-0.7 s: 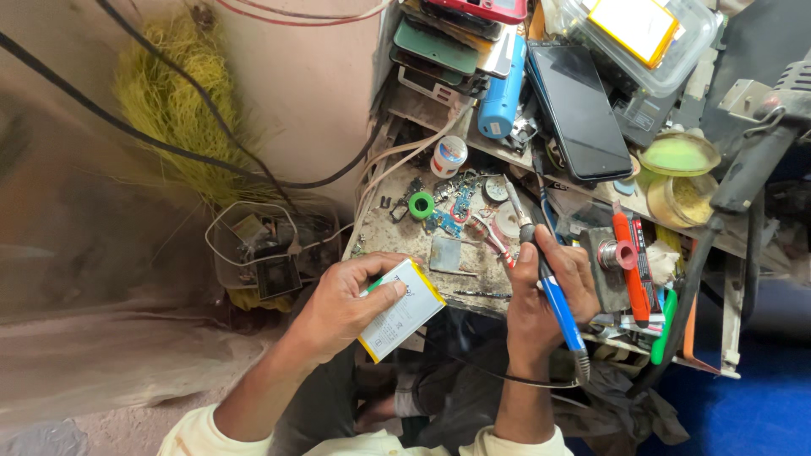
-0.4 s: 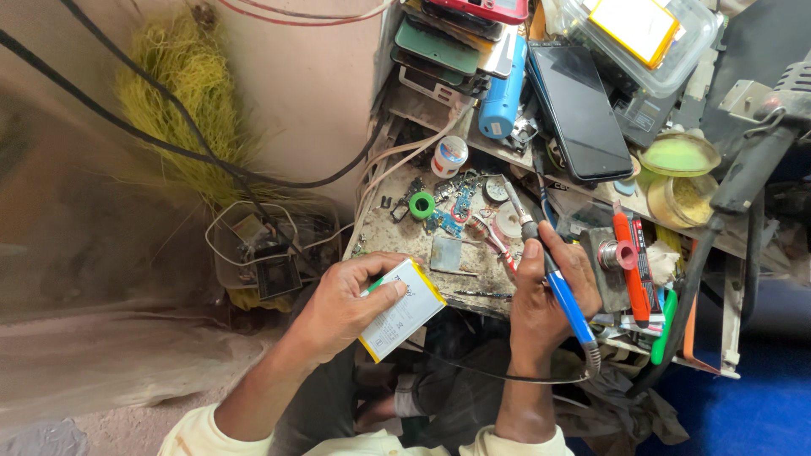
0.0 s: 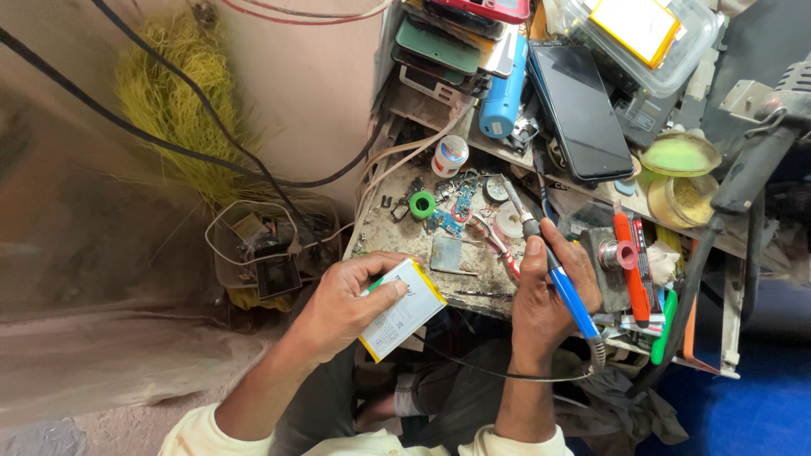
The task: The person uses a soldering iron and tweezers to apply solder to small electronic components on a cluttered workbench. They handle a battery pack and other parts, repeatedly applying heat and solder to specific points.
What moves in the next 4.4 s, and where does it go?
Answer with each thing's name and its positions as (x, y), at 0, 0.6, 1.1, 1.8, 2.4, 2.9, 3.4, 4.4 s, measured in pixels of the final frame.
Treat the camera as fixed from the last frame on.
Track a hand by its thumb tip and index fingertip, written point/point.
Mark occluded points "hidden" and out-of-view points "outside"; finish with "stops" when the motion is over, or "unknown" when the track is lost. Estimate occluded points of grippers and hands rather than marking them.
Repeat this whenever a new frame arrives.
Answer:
blue-handled soldering iron: (556, 272) (560, 271) (564, 274) (573, 278) (594, 269) (577, 263) (580, 264) (535, 352)
right hand: (537, 238)/(549, 222) (539, 238)/(551, 221) (543, 240)/(555, 223) (556, 247)/(563, 233) (596, 243)/(581, 231) (568, 230)/(561, 220) (576, 234)/(566, 222) (512, 339)/(512, 317)

